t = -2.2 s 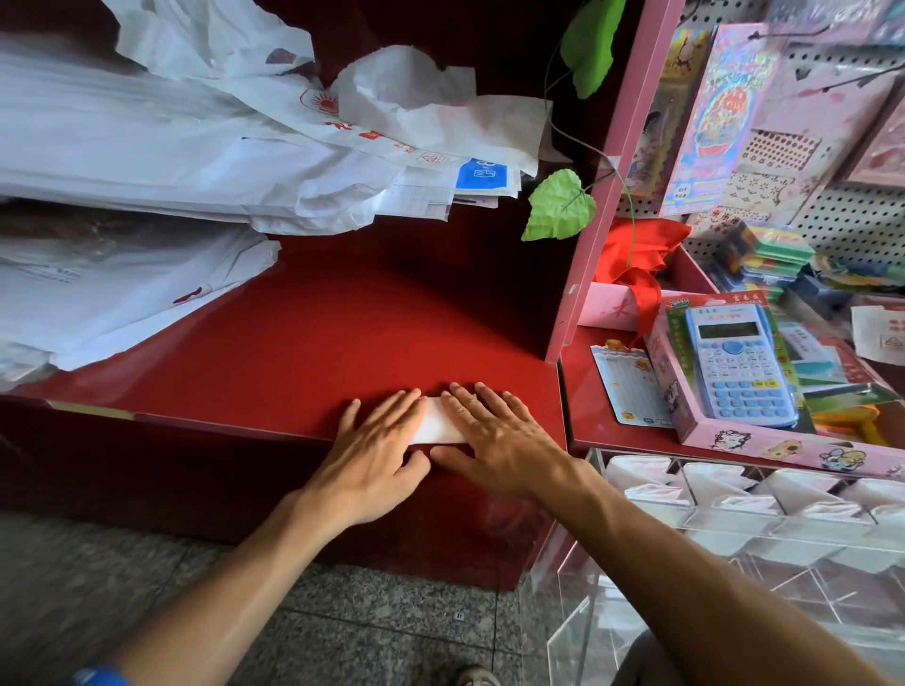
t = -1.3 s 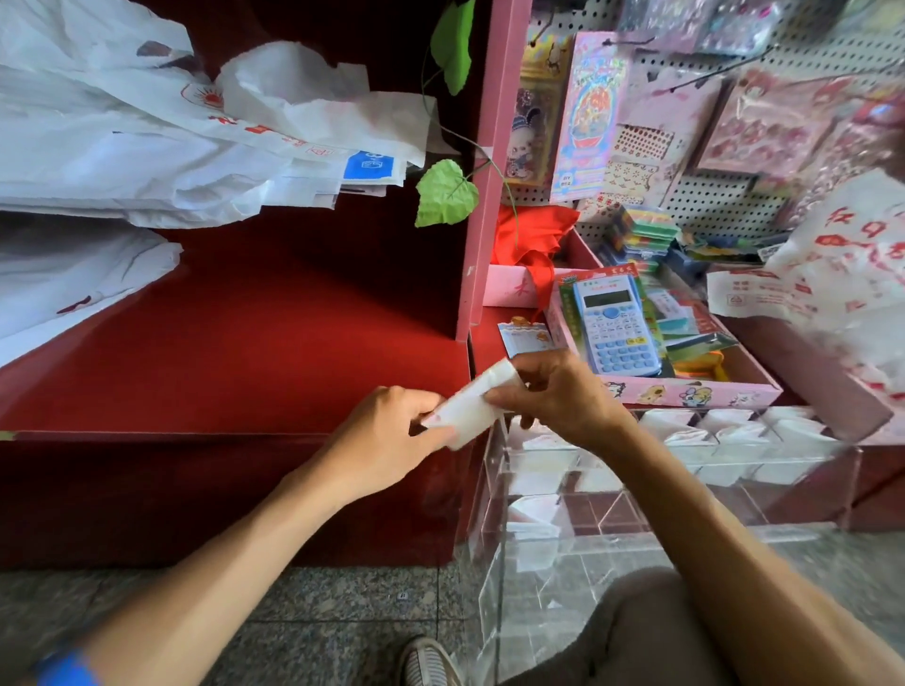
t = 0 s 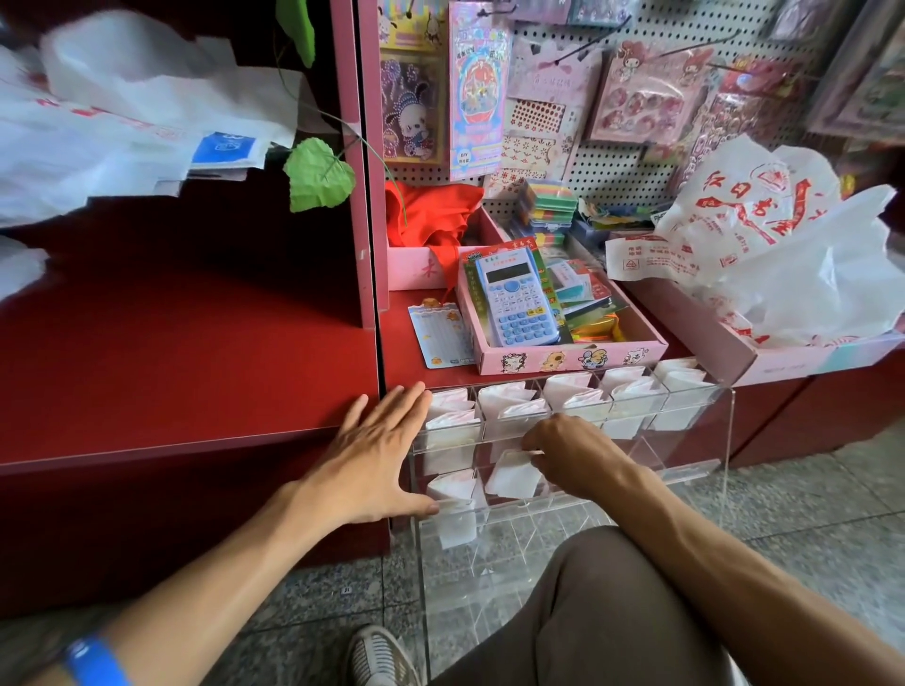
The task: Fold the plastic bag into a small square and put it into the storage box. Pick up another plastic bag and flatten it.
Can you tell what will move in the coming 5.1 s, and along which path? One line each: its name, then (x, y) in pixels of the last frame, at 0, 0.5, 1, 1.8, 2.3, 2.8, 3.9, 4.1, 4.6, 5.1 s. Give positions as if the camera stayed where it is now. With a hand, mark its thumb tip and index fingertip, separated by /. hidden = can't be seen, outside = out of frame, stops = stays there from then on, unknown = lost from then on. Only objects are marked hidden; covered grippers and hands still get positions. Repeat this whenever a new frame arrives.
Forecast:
white plastic bag with red print: (167, 82) (167, 82) (167, 82) (167, 82) (107, 171) (169, 365) (162, 442) (225, 429) (206, 430) (214, 436)
left hand: (451, 501)/(425, 375) (446, 498)/(425, 376) (235, 447)/(191, 346) (74, 504)/(42, 405) outside (57, 401)/(54, 369) (35, 434)/(73, 395) (40, 466)/(66, 413) (151, 385)/(158, 355) (168, 420)/(182, 403)
right hand: (538, 453)/(523, 451) (519, 445)/(525, 451) (324, 329)/(328, 336) (201, 136)/(235, 149) (125, 297)/(87, 296) (122, 368)/(82, 374) (161, 336)/(185, 383) (228, 324)/(219, 354) (281, 343)/(291, 334) (281, 347)/(308, 329)

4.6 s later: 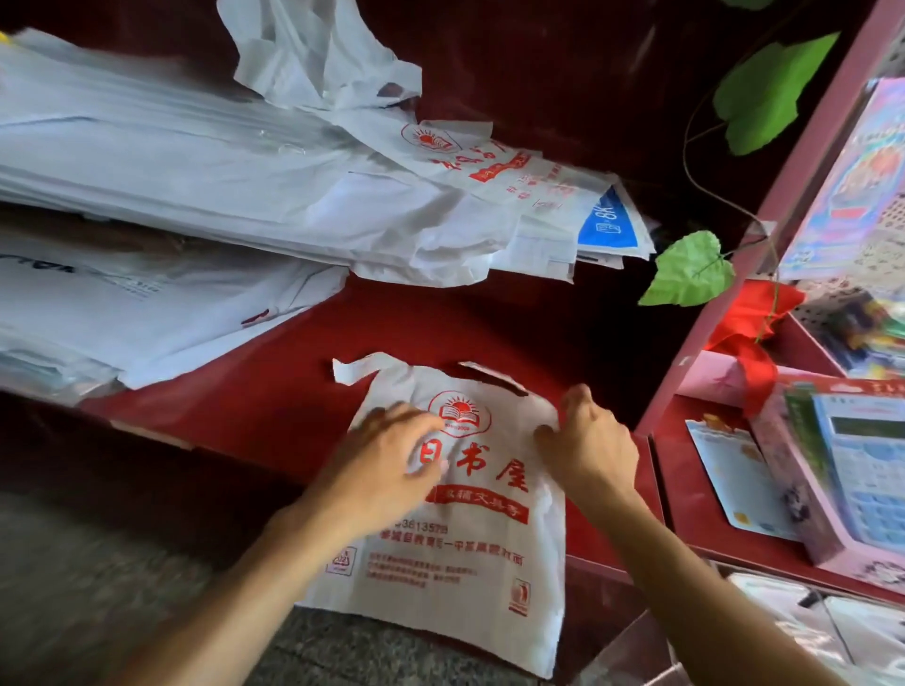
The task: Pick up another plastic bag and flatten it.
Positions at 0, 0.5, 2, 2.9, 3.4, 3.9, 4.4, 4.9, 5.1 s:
white plastic bag with red print: (455, 498) (458, 506) (482, 482) (474, 427) (469, 433) stops
left hand: (444, 450)/(451, 416) (448, 491)/(458, 472) (484, 473)/(471, 462) (436, 513)/(464, 443) (396, 498)/(394, 485) (379, 452)/(338, 478) (378, 441)/(341, 474) (381, 443)/(355, 466) (394, 433)/(374, 442)
right hand: (553, 429)/(562, 422) (552, 434)/(568, 414) (514, 469)/(502, 426) (543, 565)/(520, 464) (556, 540)/(536, 487) (574, 458)/(604, 494) (567, 444)/(590, 474) (566, 441)/(590, 461) (583, 418)/(605, 429)

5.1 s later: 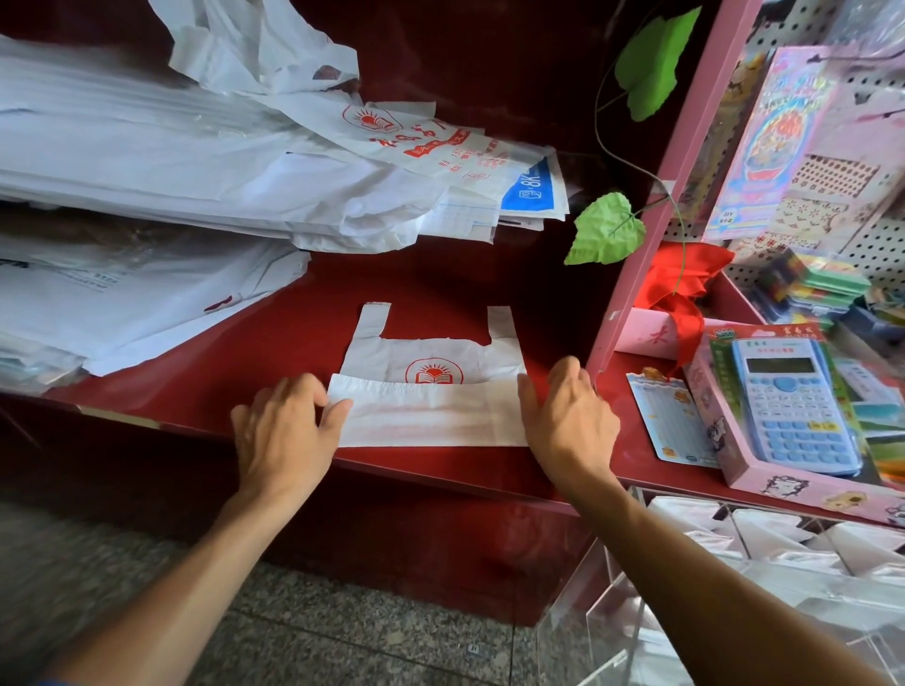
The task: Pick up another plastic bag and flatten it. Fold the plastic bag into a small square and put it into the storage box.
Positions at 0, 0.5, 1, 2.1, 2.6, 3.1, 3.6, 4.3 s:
white plastic bag with red print: (431, 397) (434, 394) (430, 412) (436, 406) (444, 396) (447, 408) (449, 412) (446, 416)
left hand: (352, 398)/(333, 407) (424, 423)/(419, 383) (360, 490)/(372, 403) (343, 434)/(346, 432) (343, 412)/(345, 415) (360, 421)/(358, 411) (387, 407)/(387, 404) (406, 421)/(386, 375)
right hand: (524, 373)/(545, 382) (449, 412)/(469, 373) (481, 461)/(499, 389) (530, 421)/(533, 435) (541, 413)/(556, 438) (548, 415)/(553, 434) (527, 392)/(534, 390) (484, 426)/(514, 377)

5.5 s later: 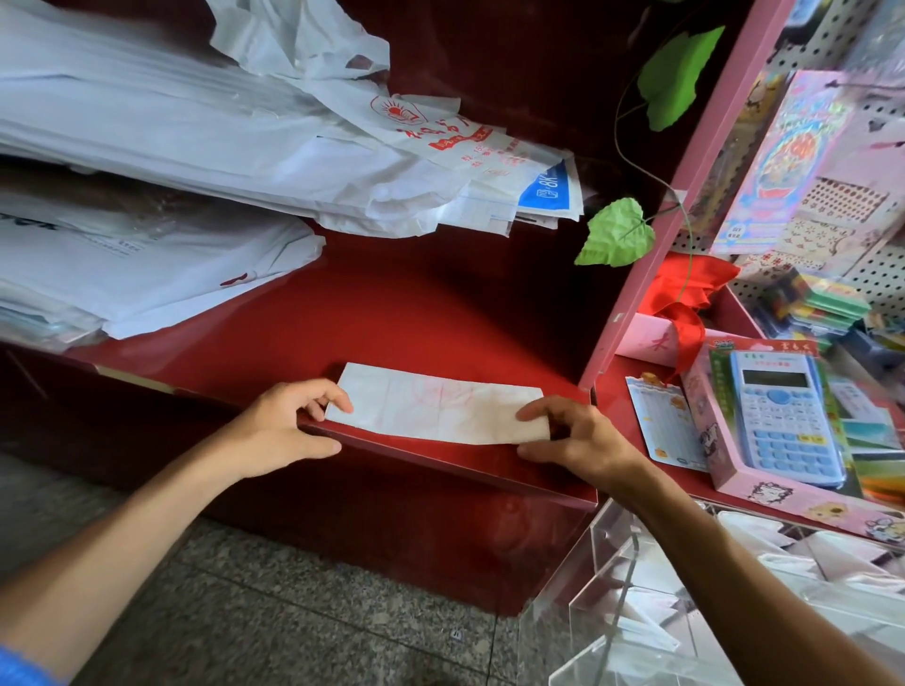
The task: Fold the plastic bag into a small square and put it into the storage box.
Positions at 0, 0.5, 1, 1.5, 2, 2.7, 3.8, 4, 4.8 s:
white plastic bag with red print: (437, 405) (438, 392) (413, 390) (451, 392) (448, 390) (455, 399) (466, 403) (467, 410) (453, 420)
left hand: (338, 449)/(349, 415) (337, 370)/(347, 369) (326, 373)/(324, 383) (429, 443)/(416, 417) (406, 470)/(427, 420) (414, 426)/(411, 441) (426, 440)/(434, 426) (419, 425)/(428, 409) (450, 443)/(450, 396)
right hand: (519, 451)/(519, 418) (548, 380)/(542, 391) (533, 388)/(529, 367) (441, 488)/(440, 426) (466, 472)/(480, 438) (482, 423)/(499, 445) (475, 441)/(477, 436) (496, 426)/(501, 422) (468, 465)/(465, 432)

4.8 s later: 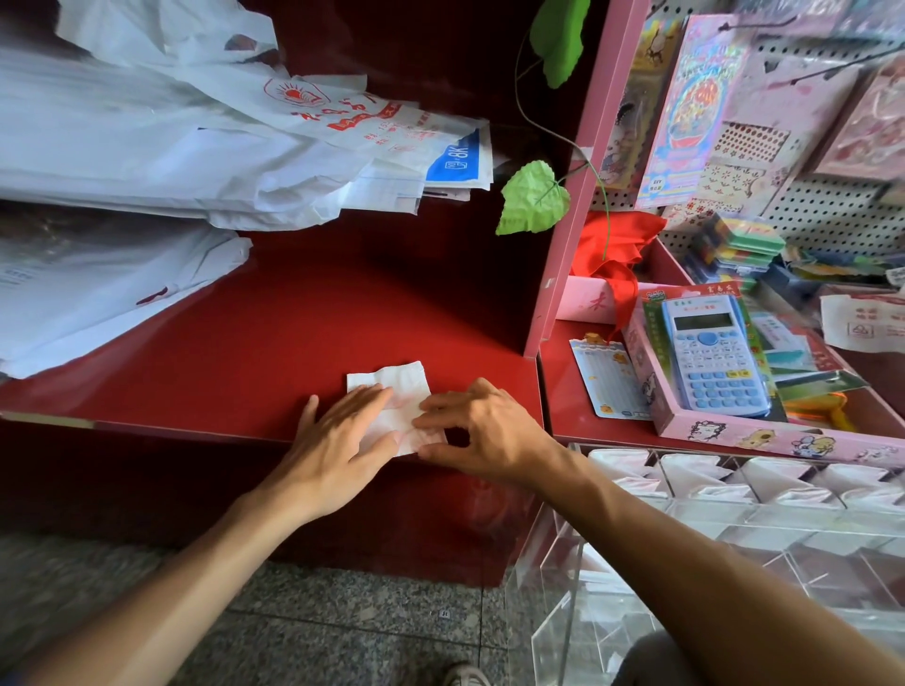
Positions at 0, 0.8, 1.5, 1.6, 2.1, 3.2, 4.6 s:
white plastic bag with red print: (397, 409) (395, 411) (398, 405) (398, 404) (391, 411) (727, 551) (693, 589)
left hand: (393, 433)/(394, 385) (391, 459)/(372, 408) (370, 424)/(373, 416) (367, 413)/(363, 423) (379, 419)/(382, 380) (601, 519)/(616, 471) (608, 527)/(608, 446)
right hand: (417, 451)/(413, 419) (408, 457)/(416, 403) (430, 419)/(439, 407) (428, 404)/(445, 405) (408, 414)/(402, 376) (769, 550)/(761, 554) (713, 566)/(698, 552)

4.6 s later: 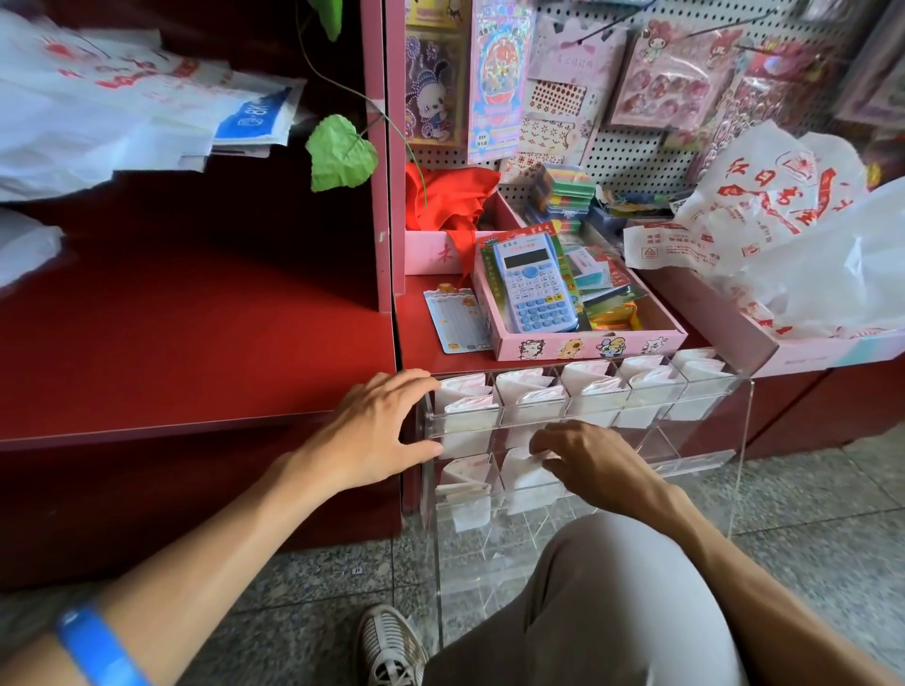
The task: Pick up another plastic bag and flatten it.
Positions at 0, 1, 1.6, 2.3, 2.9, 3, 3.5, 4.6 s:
white plastic bag with red print: (127, 81) (113, 67) (130, 142) (210, 271) (246, 469) (252, 462) (285, 442) (283, 395)
left hand: (446, 440)/(444, 373) (50, 402)/(19, 342) outside outside (48, 397)/(53, 393) (147, 426)/(164, 392) (234, 429)/(224, 380) (142, 406)/(155, 467)
right hand: (543, 456)/(533, 448) (50, 109)/(103, 115) (121, 252)/(93, 263) (301, 219)/(272, 236) (302, 378)/(265, 401) (305, 388)/(271, 407) (291, 371)/(291, 367) (288, 359)/(324, 356)

